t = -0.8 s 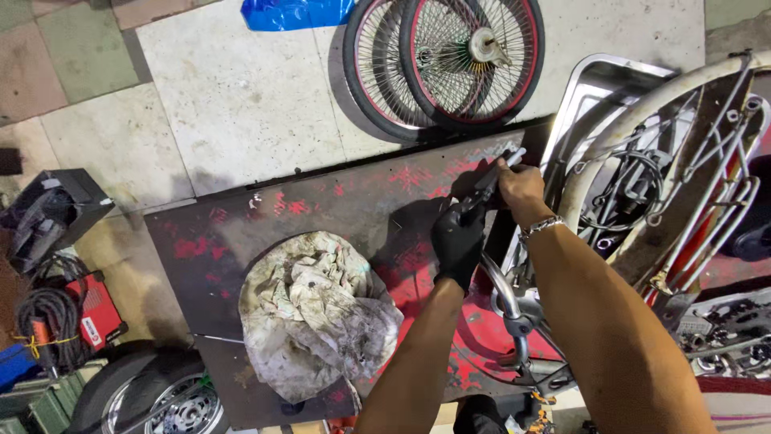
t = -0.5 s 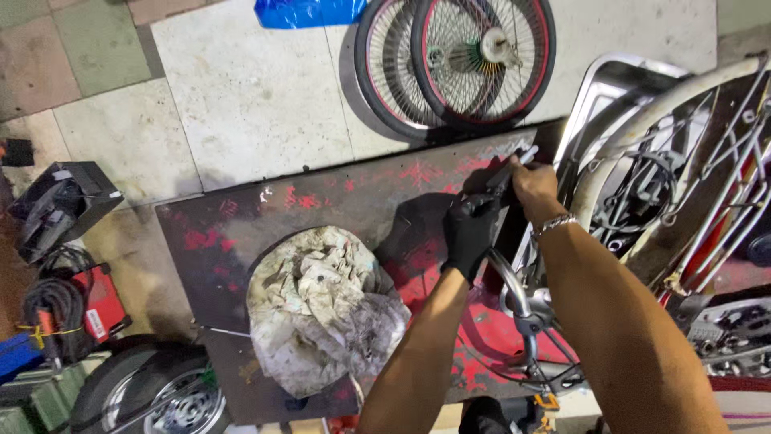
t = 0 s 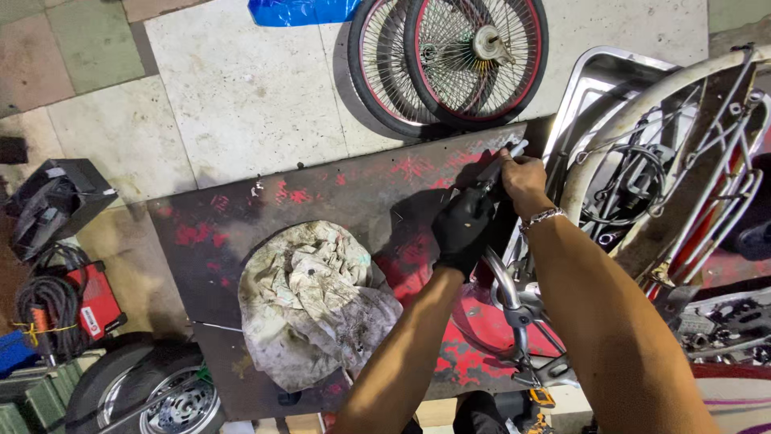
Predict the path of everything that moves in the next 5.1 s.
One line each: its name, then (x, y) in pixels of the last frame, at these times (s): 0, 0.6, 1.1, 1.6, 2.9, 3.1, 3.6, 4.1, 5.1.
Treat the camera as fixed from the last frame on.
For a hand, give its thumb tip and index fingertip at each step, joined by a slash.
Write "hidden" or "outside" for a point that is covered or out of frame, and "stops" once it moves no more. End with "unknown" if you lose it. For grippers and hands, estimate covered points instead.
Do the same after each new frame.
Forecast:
left hand: (489, 202)/(483, 192) (484, 196)/(480, 192) (472, 182)/(470, 178) (503, 202)/(495, 197) (319, 310)/(318, 321) outside/(548, 419) outside outside outside
right hand: (501, 150)/(510, 162) (503, 149)/(511, 162) (503, 144)/(512, 161) (517, 139)/(513, 163) outside outside outside outside outside

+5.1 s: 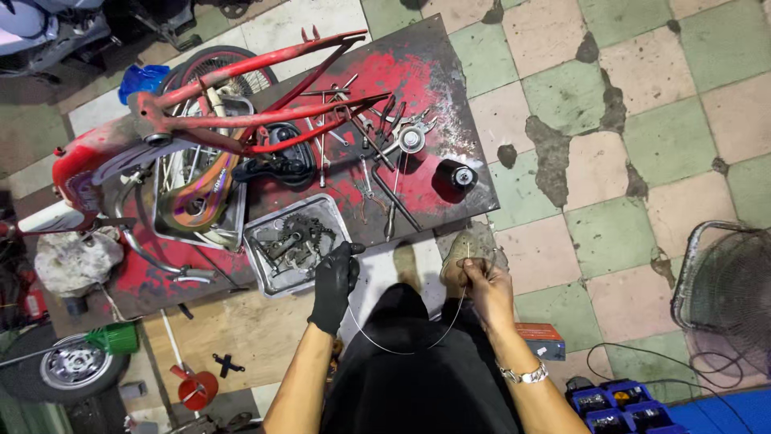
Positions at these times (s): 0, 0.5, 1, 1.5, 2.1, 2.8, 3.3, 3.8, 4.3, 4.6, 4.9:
thin metal brake cable: (407, 352) (415, 352) (409, 335) (374, 271) (471, 224) (511, 203) (481, 193) (493, 226) (501, 219) (499, 223) (496, 226)
left hand: (347, 248)/(365, 251) (359, 245)/(377, 249) (289, 233)/(305, 227) (260, 234)/(262, 217) (451, 266)/(453, 254) (493, 201)/(493, 185) (488, 196)/(484, 184) (483, 204)/(479, 197) (492, 217)/(481, 192) (478, 213)/(477, 191) (474, 225)/(473, 207)
right hand: (469, 262)/(462, 267) (472, 257)/(465, 262) (481, 226)/(472, 233) (489, 199)/(485, 206) (489, 178)/(482, 180) (519, 210)/(517, 176) (495, 189)/(492, 182) (511, 235)/(495, 194) (506, 206)/(500, 200) (503, 215)/(494, 205) (510, 220)/(491, 206)

